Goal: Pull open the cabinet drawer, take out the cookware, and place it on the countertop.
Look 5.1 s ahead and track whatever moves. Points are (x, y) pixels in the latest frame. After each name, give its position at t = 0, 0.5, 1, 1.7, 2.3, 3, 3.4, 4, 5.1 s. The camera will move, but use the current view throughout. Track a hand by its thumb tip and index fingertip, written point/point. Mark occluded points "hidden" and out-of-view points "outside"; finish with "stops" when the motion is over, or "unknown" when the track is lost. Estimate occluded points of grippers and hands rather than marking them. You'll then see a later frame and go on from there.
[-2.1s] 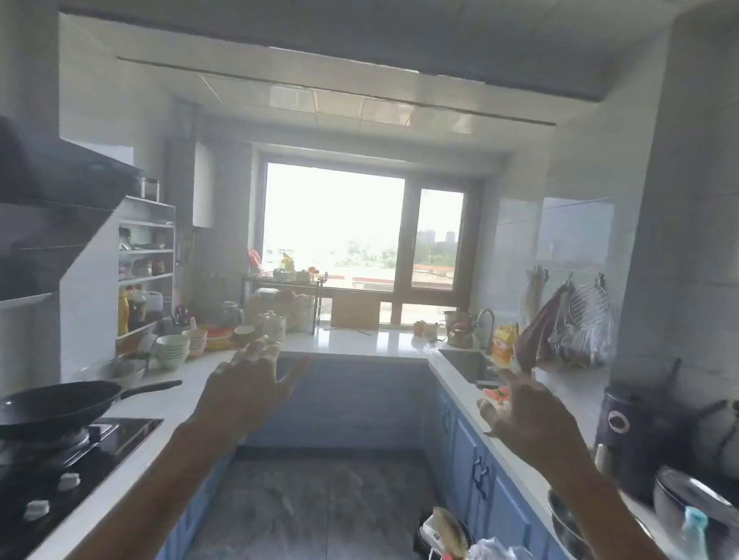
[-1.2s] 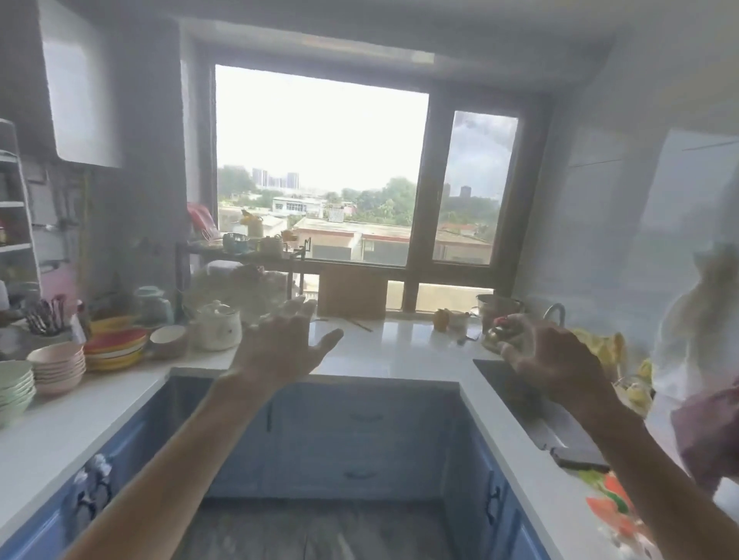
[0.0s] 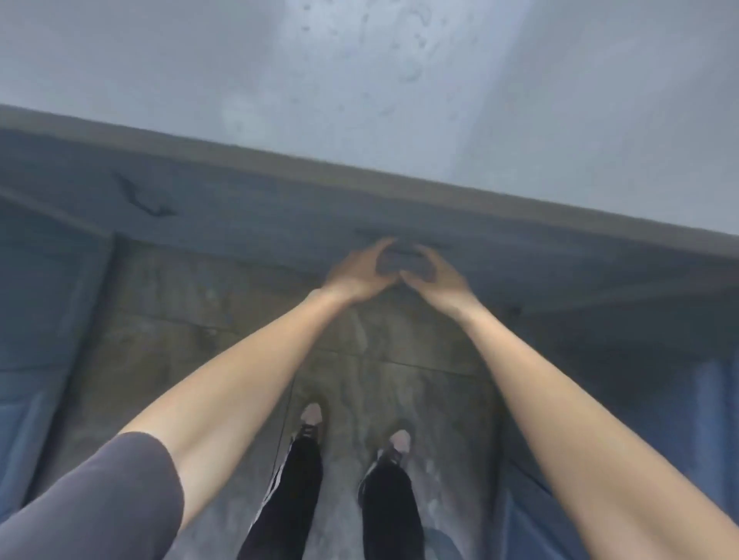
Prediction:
blue drawer with wire rack: (404, 237) (402, 232) (386, 292) (383, 349) (373, 364) (339, 360) stops
two-handled steel pot: hidden hidden (339, 241) (339, 241) (339, 241) (339, 241) (339, 241) (339, 300) (339, 278)
left hand: (402, 274)/(394, 241) (394, 268)/(392, 260) (375, 354)/(376, 354) (362, 466)/(360, 455) (348, 507)/(355, 481) outside (178, 326)/(192, 310) (245, 271)/(256, 266) outside/(46, 331)
right hand: (400, 272)/(409, 249) (408, 267)/(408, 261) (395, 357)/(396, 353) (380, 470)/(377, 459) (370, 506)/(374, 486) outside (416, 460)/(412, 441) (400, 346)/(399, 330) (582, 417)/(571, 386)

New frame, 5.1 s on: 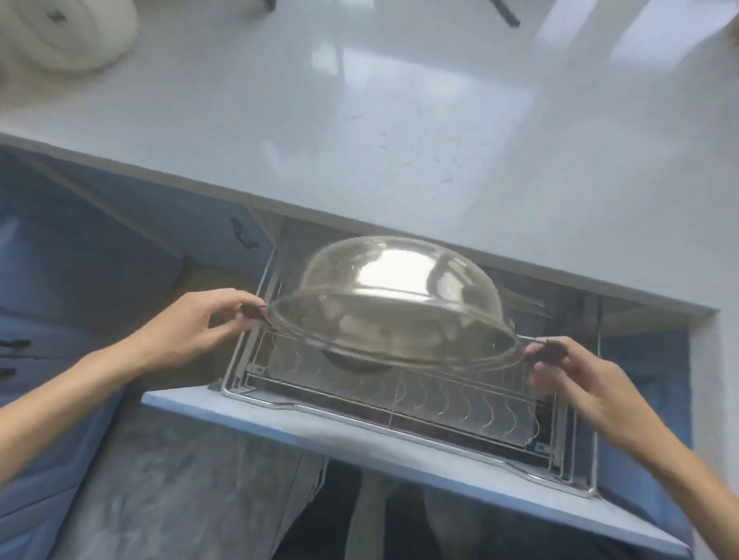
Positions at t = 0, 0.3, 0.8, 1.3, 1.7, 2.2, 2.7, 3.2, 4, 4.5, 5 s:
two-handled steel pot: (396, 300) (397, 195) (373, 102) (368, 101) (363, 112) stops
black frying pan: (358, 363) (358, 363) (358, 363) (358, 363) (358, 363) (380, 310) (421, 328) (693, 252) (634, 195) (619, 198) (619, 198)
left hand: (262, 328)/(274, 312) (241, 198)/(252, 182) (255, 86)/(261, 69) (249, 91)/(246, 64) (324, 325)/(333, 304) (321, 339)/(326, 328) (309, 335)/(340, 310) (505, 225)/(534, 200) (568, 162)/(587, 144) (475, 365)/(485, 354) outside
right hand: (527, 369)/(523, 355) (545, 200)/(541, 192) (478, 121)/(474, 109) (477, 114)/(479, 98) (446, 315)/(437, 310) (433, 320)/(428, 308) (467, 384)/(466, 355) outside outside outside/(618, 548) outside

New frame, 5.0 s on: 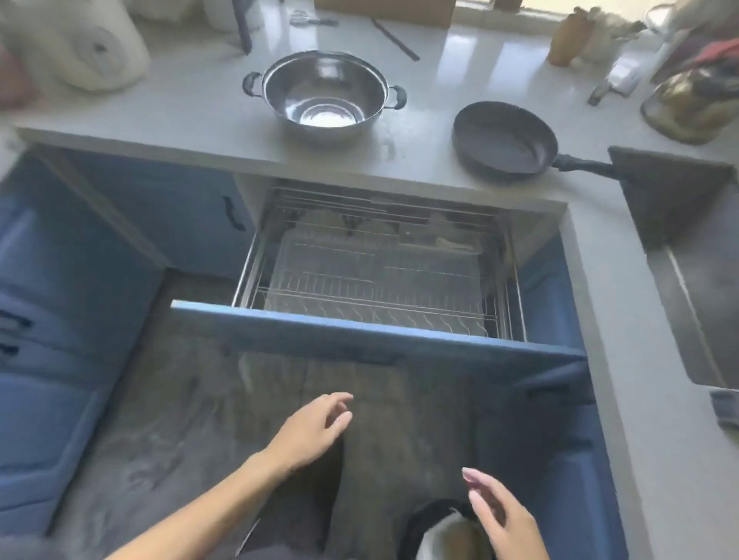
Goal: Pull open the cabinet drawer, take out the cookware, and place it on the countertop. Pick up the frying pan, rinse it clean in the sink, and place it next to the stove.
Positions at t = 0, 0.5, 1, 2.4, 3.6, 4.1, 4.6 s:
blue drawer with wire rack: (379, 294) (379, 294) (376, 306) (383, 240) (434, 232) (434, 232) hidden
black frying pan: (505, 140) (505, 140) (505, 140) (505, 140) (505, 140) (492, 153) (526, 154)
left hand: (351, 414)/(355, 397) (367, 392)/(364, 362) (360, 361)/(361, 356) (375, 236)/(375, 238) (467, 105)/(474, 96) (462, 119)/(467, 115) (483, 117)/(483, 115)
right hand: (475, 499)/(463, 472) (393, 409)/(395, 388) (384, 366)/(385, 359) (390, 240)/(390, 241) (628, 169)/(629, 163) (566, 162)/(564, 149) (634, 165)/(637, 153)

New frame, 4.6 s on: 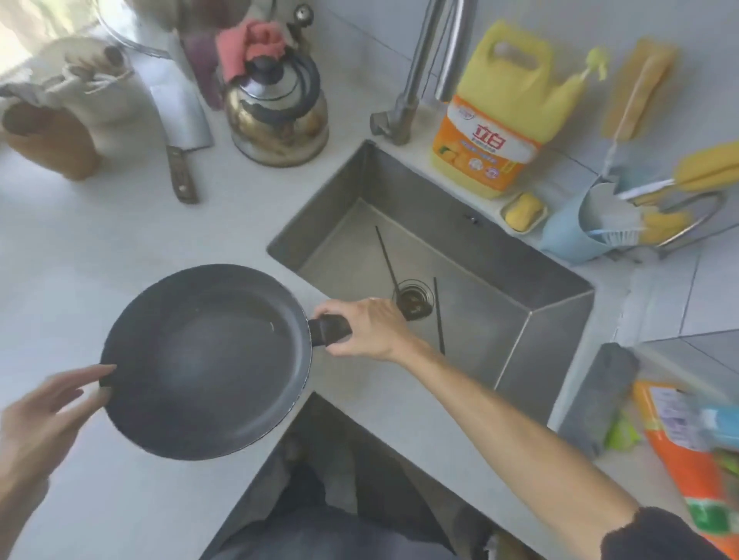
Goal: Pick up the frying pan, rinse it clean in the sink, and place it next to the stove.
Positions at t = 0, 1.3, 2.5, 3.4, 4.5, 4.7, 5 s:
black frying pan: (208, 360) (377, 279) (383, 262) (397, 240) (385, 253) (378, 266) (394, 256)
left hand: (97, 396)/(94, 379) (342, 247)/(350, 240) (350, 233)/(358, 223) (340, 217)/(356, 210) (354, 205)/(363, 206) (342, 218)/(350, 223) (338, 247)/(348, 252)
right hand: (331, 346)/(316, 317) (420, 307)/(426, 293) (419, 306)/(426, 290) (444, 282)/(451, 261) (430, 302)/(434, 274) (431, 299)/(430, 277) (454, 268)/(456, 248)

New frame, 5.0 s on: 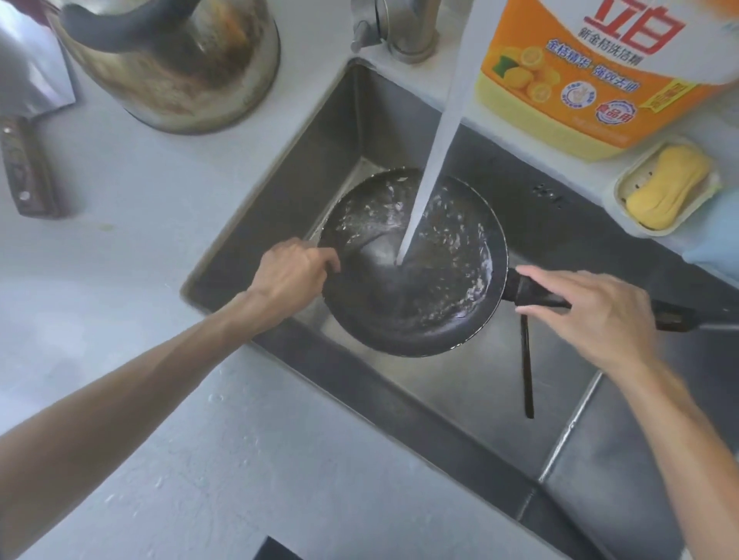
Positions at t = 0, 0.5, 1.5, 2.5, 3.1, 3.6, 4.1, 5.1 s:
black frying pan: (413, 261) (381, 265) (389, 271) (425, 259) (406, 254) (404, 265) (409, 254) (401, 272)
left hand: (319, 260)/(337, 263) (322, 195)/(333, 195) (328, 204)/(359, 184) (346, 214)/(359, 227) (359, 227)/(345, 173) (323, 285)/(335, 226) (360, 260)/(351, 157) (361, 244)/(330, 147)
right hand: (518, 302)/(522, 264) (454, 352)/(464, 308) (461, 355)/(467, 313) (547, 303)/(554, 284) (477, 332)/(479, 296) (507, 300)/(504, 267) (469, 324)/(475, 288) (462, 333)/(465, 302)

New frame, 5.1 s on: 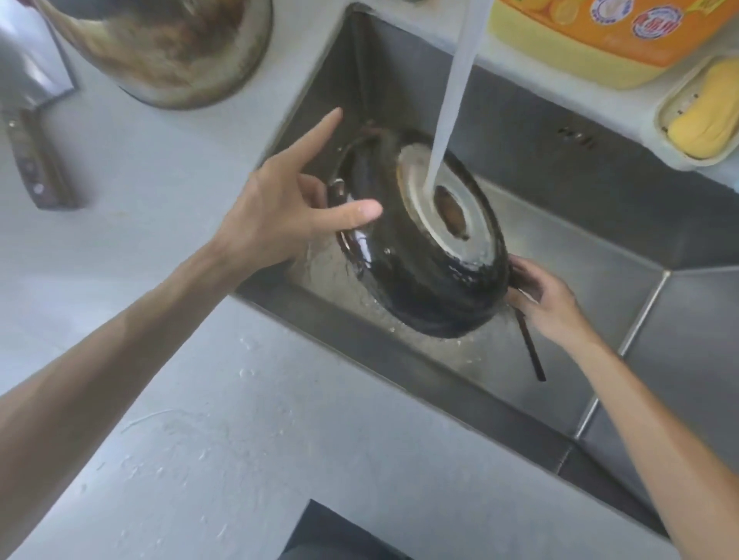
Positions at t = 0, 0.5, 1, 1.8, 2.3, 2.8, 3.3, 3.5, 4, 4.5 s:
black frying pan: (420, 232) (423, 220) (401, 223) (431, 178) (437, 214) (419, 243) (408, 253) stops
left hand: (377, 202)/(335, 101) (331, 262)/(317, 171) (357, 204)/(328, 124) (345, 238)/(326, 105) (362, 165)/(354, 215) (333, 240)/(341, 239) (334, 244)/(343, 237) (336, 246)/(344, 225) (354, 95)/(354, 63) outside
right hand: (488, 292)/(489, 260) (543, 256)/(549, 210) (474, 287)/(473, 252) (507, 263)/(528, 233) (524, 265)/(516, 272) (508, 293)/(510, 265) (490, 289)/(496, 260) (489, 289)/(495, 259) (490, 289)/(490, 262) (488, 288)/(490, 263)

